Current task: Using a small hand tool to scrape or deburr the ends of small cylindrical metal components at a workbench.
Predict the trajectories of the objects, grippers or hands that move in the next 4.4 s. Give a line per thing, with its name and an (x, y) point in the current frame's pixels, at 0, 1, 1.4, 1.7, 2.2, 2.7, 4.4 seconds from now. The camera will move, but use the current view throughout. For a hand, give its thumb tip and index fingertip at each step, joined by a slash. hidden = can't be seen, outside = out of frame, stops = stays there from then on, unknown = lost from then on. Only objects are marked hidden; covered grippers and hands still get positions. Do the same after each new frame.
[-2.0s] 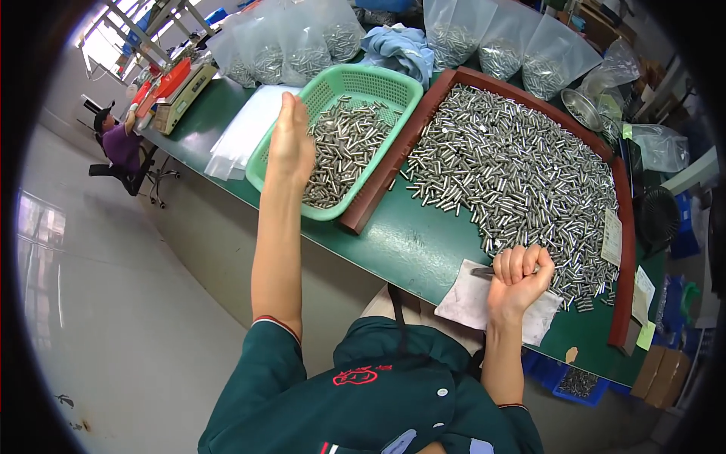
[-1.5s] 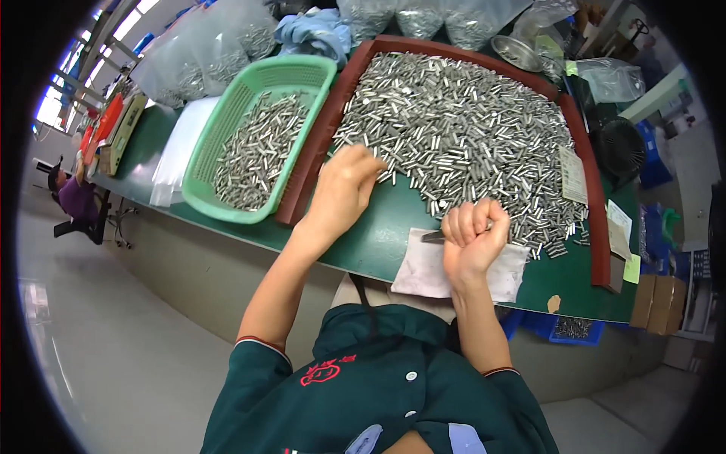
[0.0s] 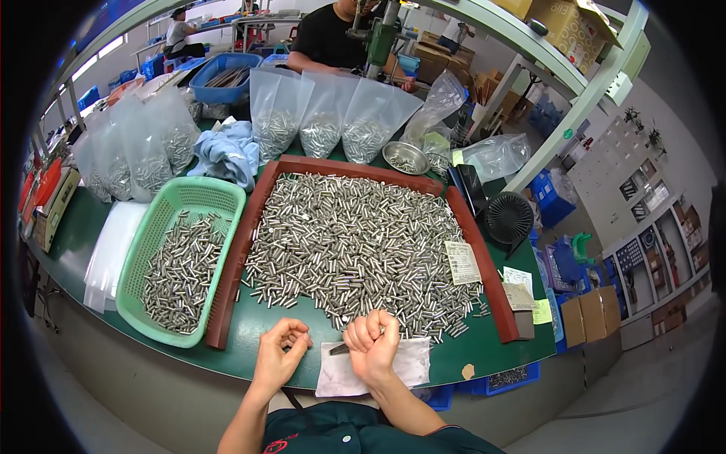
small steel pin: (292, 337) (315, 349) (315, 349) (317, 344) (315, 352) (314, 344) (325, 350)
left hand: (303, 338)/(302, 332) (310, 353)/(308, 347) (309, 353)/(307, 349) (310, 349)/(309, 345) (310, 357)/(307, 354) (307, 350)/(306, 345) (318, 354)/(317, 351)

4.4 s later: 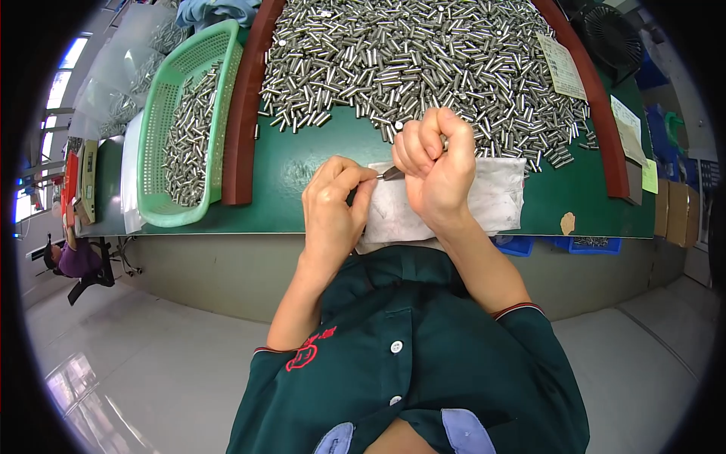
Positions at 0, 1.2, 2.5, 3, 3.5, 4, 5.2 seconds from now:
small steel pin: (378, 176) (343, 157) hidden hidden hidden hidden hidden
left hand: (368, 183)/(366, 179) (332, 157)/(344, 153) (326, 122)/(318, 120) (334, 127)/(327, 126) (327, 139)/(330, 127) (329, 143)/(330, 129) (334, 145)/(335, 133)
right hand: (441, 112)/(435, 153) (426, 118)/(427, 161) (418, 118)/(417, 157) (418, 119)/(419, 158) (428, 117)/(425, 154) (427, 119)/(429, 155) unknown

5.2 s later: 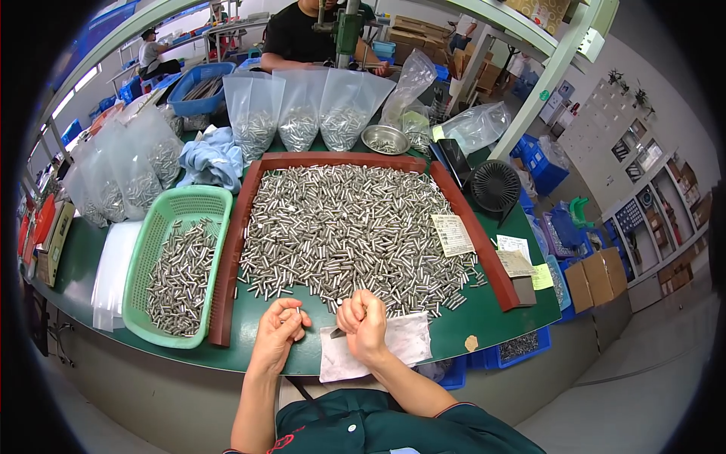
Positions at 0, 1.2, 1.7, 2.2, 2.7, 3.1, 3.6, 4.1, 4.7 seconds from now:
small steel pin: (298, 310) (293, 312) (303, 323) (323, 336) (324, 336) (324, 336) (325, 337) (325, 336) hidden
left hand: (296, 314)/(295, 306) (288, 310)/(296, 303) (306, 326)/(303, 320) (317, 344)/(312, 335) (318, 340)/(313, 338) (319, 340)/(313, 338) (319, 340)/(315, 339) (318, 340)/(314, 339) (273, 294)/(277, 300)

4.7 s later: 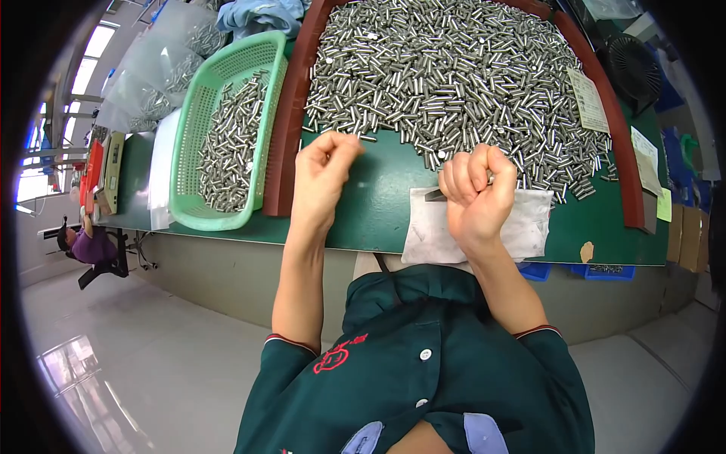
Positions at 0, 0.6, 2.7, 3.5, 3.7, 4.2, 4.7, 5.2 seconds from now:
small steel pin: hidden hidden (420, 198) (423, 200) (418, 190) (392, 173) (406, 173) (419, 173)
left hand: (346, 142)/(353, 149) (374, 145)/(365, 140) (411, 202)/(409, 198) (411, 203)/(409, 201) (408, 194)/(403, 192) (382, 170)/(396, 168) (401, 158)/(399, 177) (406, 176)/(406, 170)
right hand: (490, 151)/(480, 186) (486, 149)/(481, 185) (493, 147)/(483, 183) (473, 157)/(463, 195) (478, 154)/(470, 191) (477, 154)/(471, 191) (483, 151)/(475, 188) (486, 149)/(476, 185)

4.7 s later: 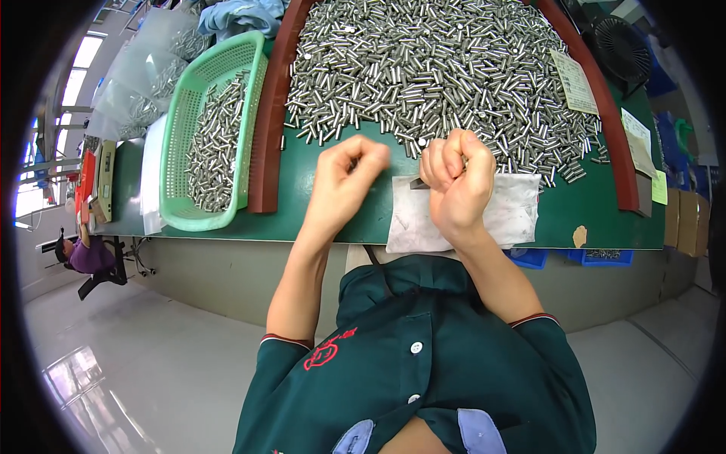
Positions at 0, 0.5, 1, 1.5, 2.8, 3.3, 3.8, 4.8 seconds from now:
small steel pin: (387, 161) (400, 161) (402, 186) (403, 181) hidden hidden hidden hidden
small steel pin: hidden hidden hidden hidden (360, 121) (353, 145) (354, 149) (402, 186)
left hand: (380, 146)/(379, 166) (388, 164)/(386, 158) (391, 190)/(387, 187) (394, 187)/(383, 182) (359, 126)/(355, 117) (347, 152)/(350, 147) (347, 150)/(357, 145) (393, 188)/(387, 187)
right hand: (462, 134)/(456, 171) (465, 132)/(457, 168) (462, 135)/(459, 171) (479, 131)/(468, 169) unknown

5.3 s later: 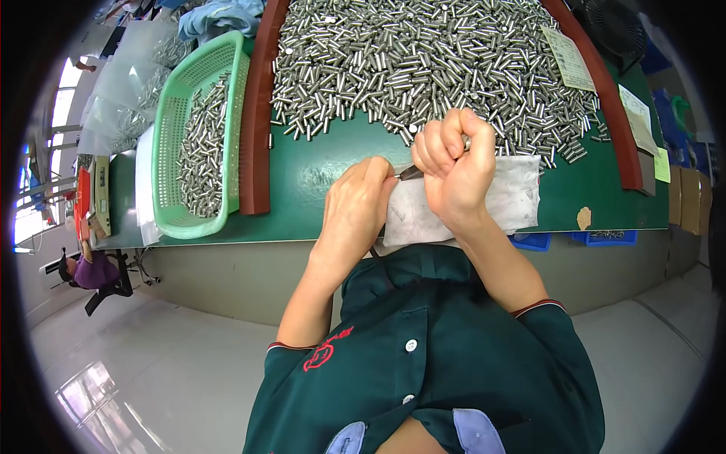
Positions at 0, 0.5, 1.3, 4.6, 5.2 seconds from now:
small steel pin: hidden hidden hidden (336, 135) (347, 147)
left hand: (387, 180)/(381, 179) (387, 179)/(381, 178) (283, 137)/(305, 145) (329, 142)/(326, 146) (337, 149)/(346, 148)

